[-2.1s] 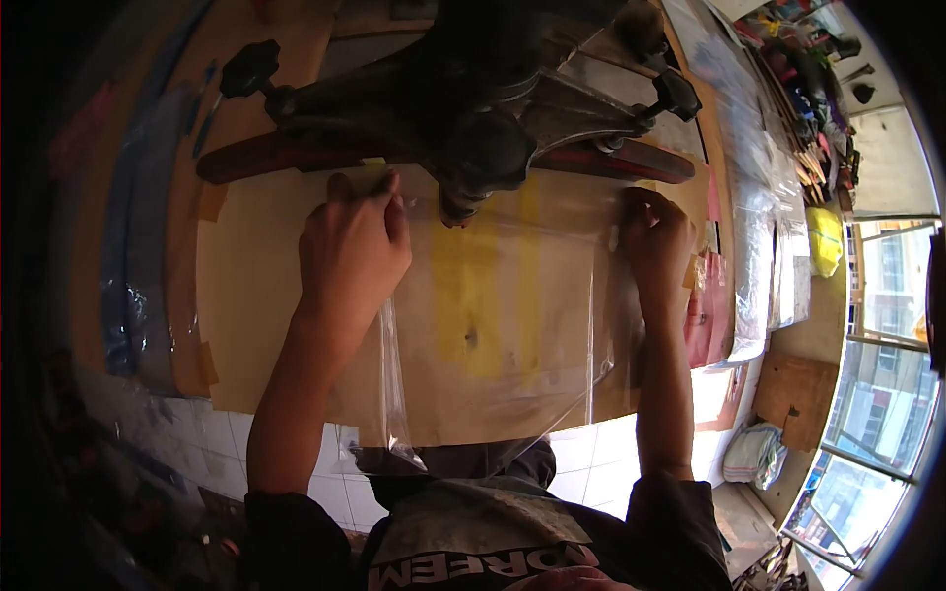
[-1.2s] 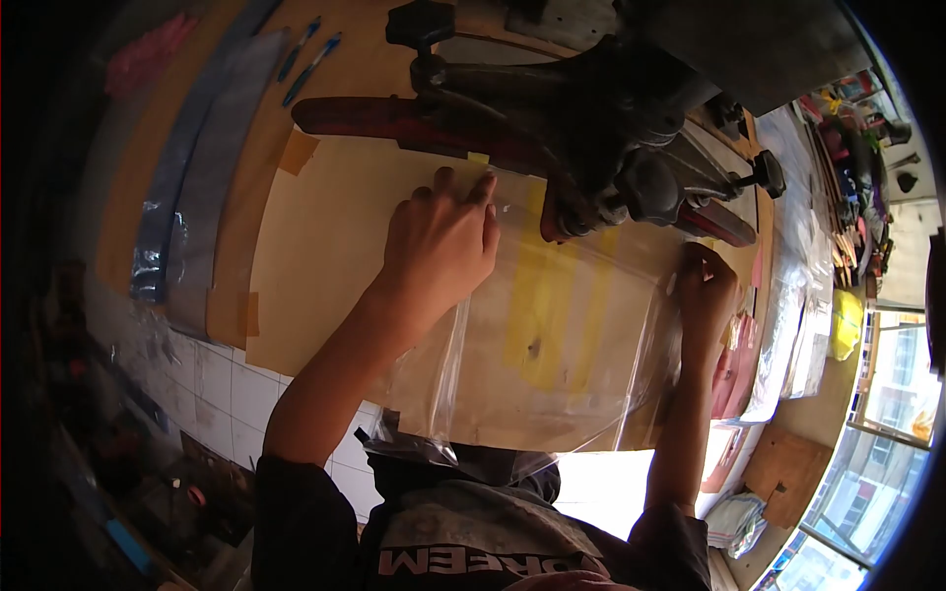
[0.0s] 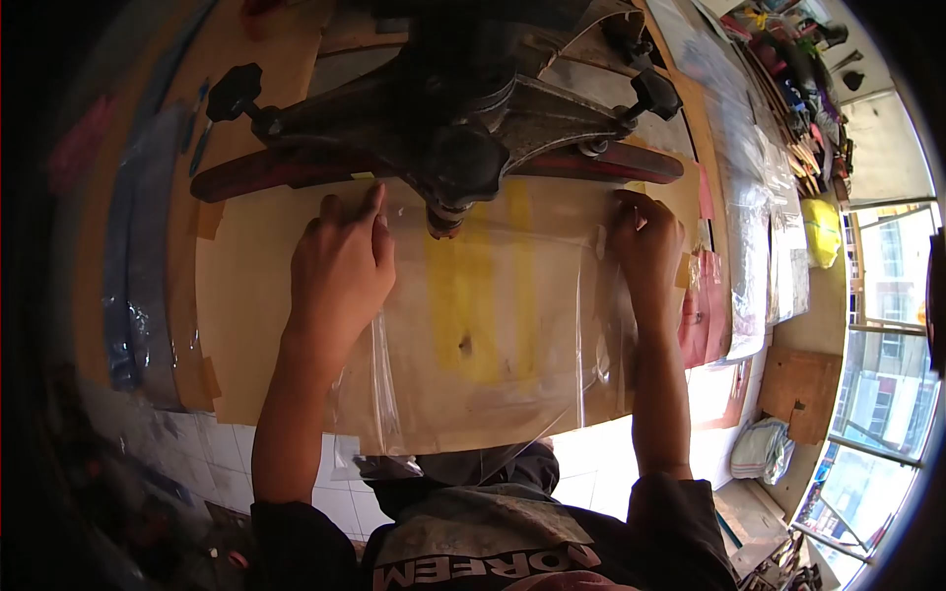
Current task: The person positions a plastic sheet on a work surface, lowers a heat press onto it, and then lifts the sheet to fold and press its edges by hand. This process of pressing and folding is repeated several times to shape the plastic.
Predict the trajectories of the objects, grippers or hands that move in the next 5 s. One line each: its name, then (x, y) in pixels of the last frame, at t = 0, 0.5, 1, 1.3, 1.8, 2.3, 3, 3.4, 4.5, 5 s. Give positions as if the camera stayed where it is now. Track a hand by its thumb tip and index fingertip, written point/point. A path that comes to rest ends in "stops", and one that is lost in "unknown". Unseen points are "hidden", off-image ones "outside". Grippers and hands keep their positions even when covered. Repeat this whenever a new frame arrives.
clear plastic sheet: (485, 322) (486, 322) (482, 317) (484, 317) (483, 317) (483, 317) (483, 317) (483, 317) (483, 317) (485, 300)
left hand: (378, 221)/(379, 184) (376, 219)/(377, 185) (370, 221)/(371, 185) (333, 280)/(335, 240) (226, 362)/(232, 344) (229, 364)/(235, 349) (230, 365)/(236, 351) (229, 365)/(235, 349) (301, 277)/(293, 244) (372, 208)/(360, 229)
right hand: (631, 205)/(621, 191) (631, 206)/(622, 188) (632, 206)/(621, 191) (645, 226)/(638, 212) (692, 343)/(683, 341) (686, 346)/(679, 343) (685, 351)/(676, 350) (686, 352)/(677, 351) (660, 263)/(662, 242) (625, 198)/(635, 203)

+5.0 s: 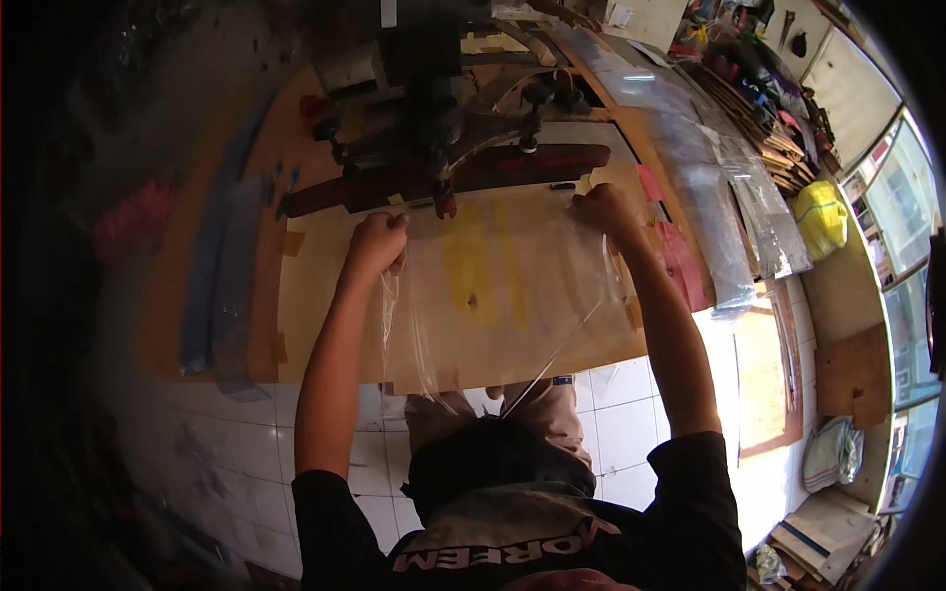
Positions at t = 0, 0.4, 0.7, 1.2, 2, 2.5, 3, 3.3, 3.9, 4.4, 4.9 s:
clear plastic sheet: (495, 295) (500, 321) (529, 314) (549, 305) (518, 316) (516, 318) (533, 317) (553, 298) (537, 272) (555, 246) (552, 243)
left hand: (405, 215)/(398, 232) (406, 248)/(403, 262) (412, 311)/(414, 293) (484, 255)/(490, 248) (446, 264)/(455, 259) (440, 278)/(447, 262) (459, 269)/(469, 252) (459, 278)/(467, 258) (415, 229)/(431, 192) (387, 201)/(389, 183) (371, 184)/(375, 173)
right hand: (575, 195)/(589, 201) (594, 211)/(593, 230) (656, 211)/(639, 230) (648, 185)/(633, 208) (580, 189)/(579, 209) (583, 188)/(581, 212) (610, 192)/(605, 213) (660, 167)/(644, 193) (687, 128)/(671, 152) (733, 128)/(716, 136) (765, 128)/(744, 135)

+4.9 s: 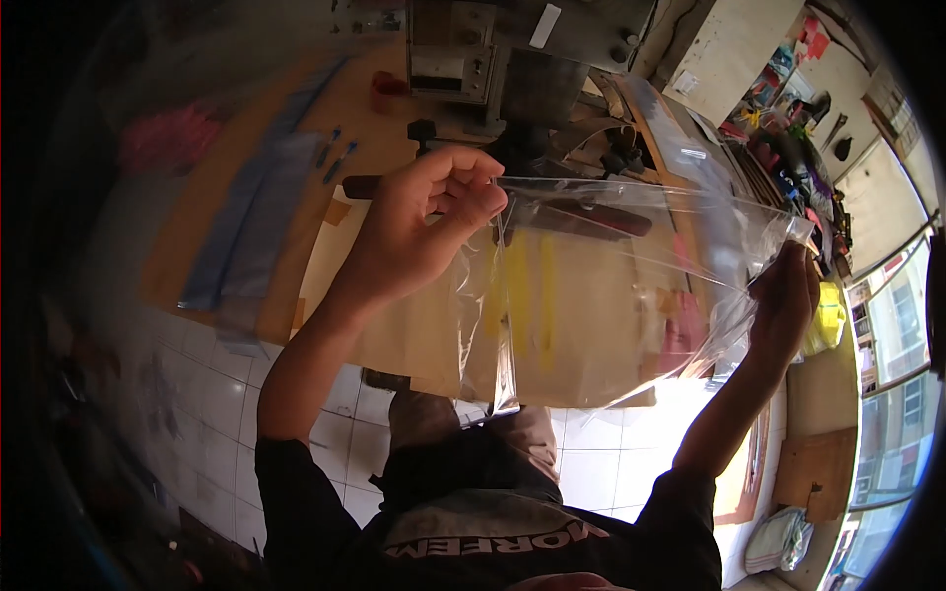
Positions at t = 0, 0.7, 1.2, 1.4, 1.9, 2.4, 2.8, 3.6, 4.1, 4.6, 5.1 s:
clear plastic sheet: (613, 293) (832, 358) (806, 371) (801, 427) (782, 428) (730, 442) (748, 439) (535, 467) (557, 493) (587, 482) (682, 537)
left hand: (503, 198)/(500, 188) (659, 446)/(688, 415) (752, 478)/(796, 438) (737, 488)/(781, 464) (713, 467)/(750, 457) (735, 382)/(765, 377) (762, 370)/(776, 364) (584, 519)/(651, 473) (598, 432)/(608, 420) (619, 417)/(619, 368) (585, 438)/(604, 432)

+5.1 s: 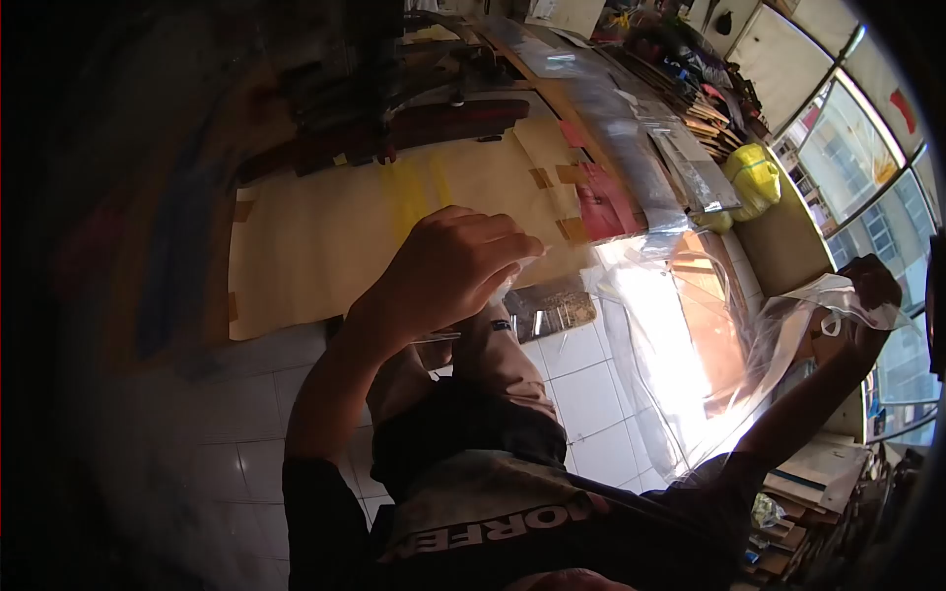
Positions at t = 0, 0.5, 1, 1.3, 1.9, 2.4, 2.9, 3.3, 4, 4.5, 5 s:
clear plastic sheet: (687, 355) (697, 369) (699, 254) (666, 270) (581, 288) (557, 246) (519, 256) (517, 260) (512, 269) (507, 268) (505, 274)
left hand: (513, 273)/(526, 253) (424, 276)/(442, 272) (525, 80)/(568, 58) (525, 68)/(560, 51) (526, 188)/(560, 177) (514, 175)/(502, 88) (492, 172)/(519, 104) (494, 174)/(527, 118) (496, 169)/(501, 176) (492, 173)/(504, 176) (492, 178)/(504, 178)
right hand: (862, 283)/(859, 276) (857, 270)/(855, 256) (913, 310)/(912, 293) (826, 237)/(830, 222) (664, 192)/(638, 177) (608, 170)/(585, 173) (554, 169)/(534, 138) (550, 161)/(529, 148) (546, 164)/(527, 162) stops

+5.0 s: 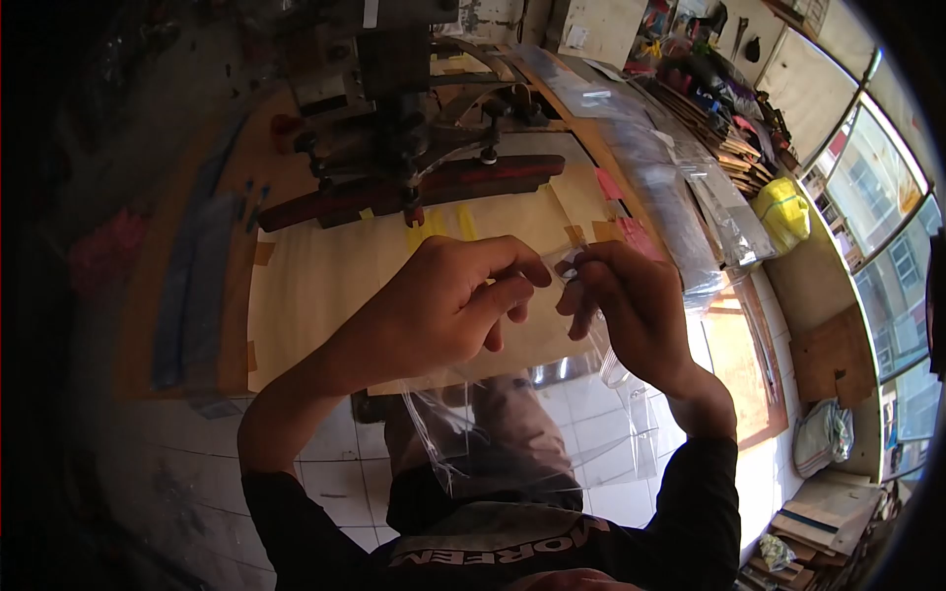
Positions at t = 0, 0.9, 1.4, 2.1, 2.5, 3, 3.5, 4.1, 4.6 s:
clear plastic sheet: (532, 396) (680, 432) (719, 442) (643, 457) (578, 450) (482, 407) (489, 369) (509, 351) (497, 366)
left hand: (524, 288)/(538, 283) (588, 327)/(599, 280) (642, 394)/(632, 364) (553, 344)/(555, 316) (452, 323)/(455, 286) (383, 344)/(376, 296) (356, 325)/(358, 321) (332, 308)/(330, 301) (335, 323)/(328, 313)
right hand: (587, 265)/(565, 266) (901, 268)/(883, 247) (902, 328)/(891, 312) (867, 358)/(872, 336) (801, 359)/(816, 331) (708, 275)/(680, 275) (662, 262)/(639, 266) (660, 272)/(632, 273) (673, 272)/(645, 271)

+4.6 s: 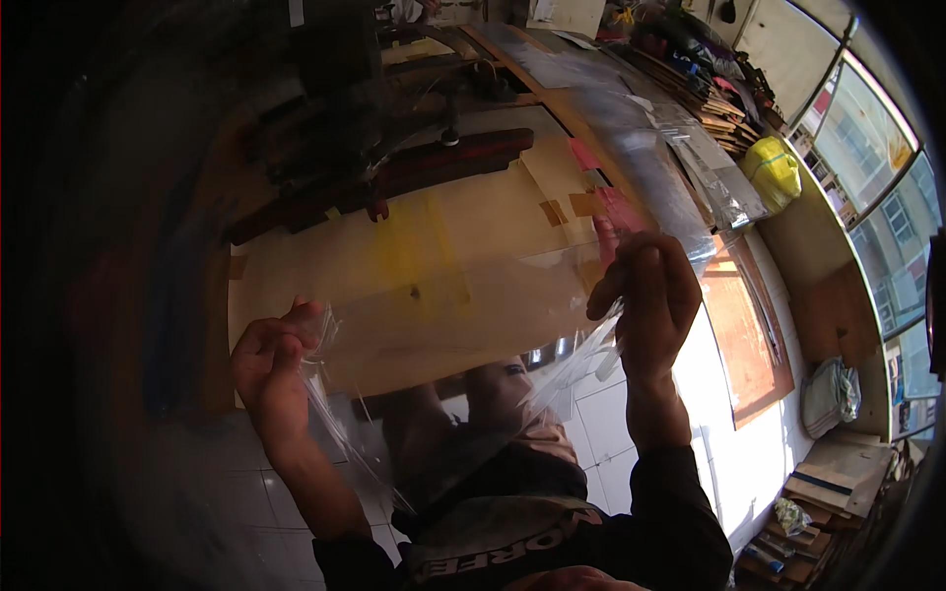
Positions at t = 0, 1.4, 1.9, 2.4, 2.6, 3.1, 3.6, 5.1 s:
clear plastic sheet: (458, 369) (397, 405) (396, 403) (399, 406) (397, 406) (389, 409) (389, 402) (423, 303)
left hand: (292, 337)/(287, 327) (281, 328)/(286, 318) (277, 332)/(284, 318) (280, 338)/(291, 320) (276, 336)/(287, 327) (256, 352)/(277, 350) (253, 351)/(271, 348) (298, 234)/(311, 241)
right hand: (653, 245)/(621, 246) (646, 229)/(619, 237) (643, 231)/(617, 241) (638, 235)/(614, 235) (646, 237)/(620, 244) (629, 233)/(609, 240) (633, 230)/(607, 238) (535, 173)/(521, 186)

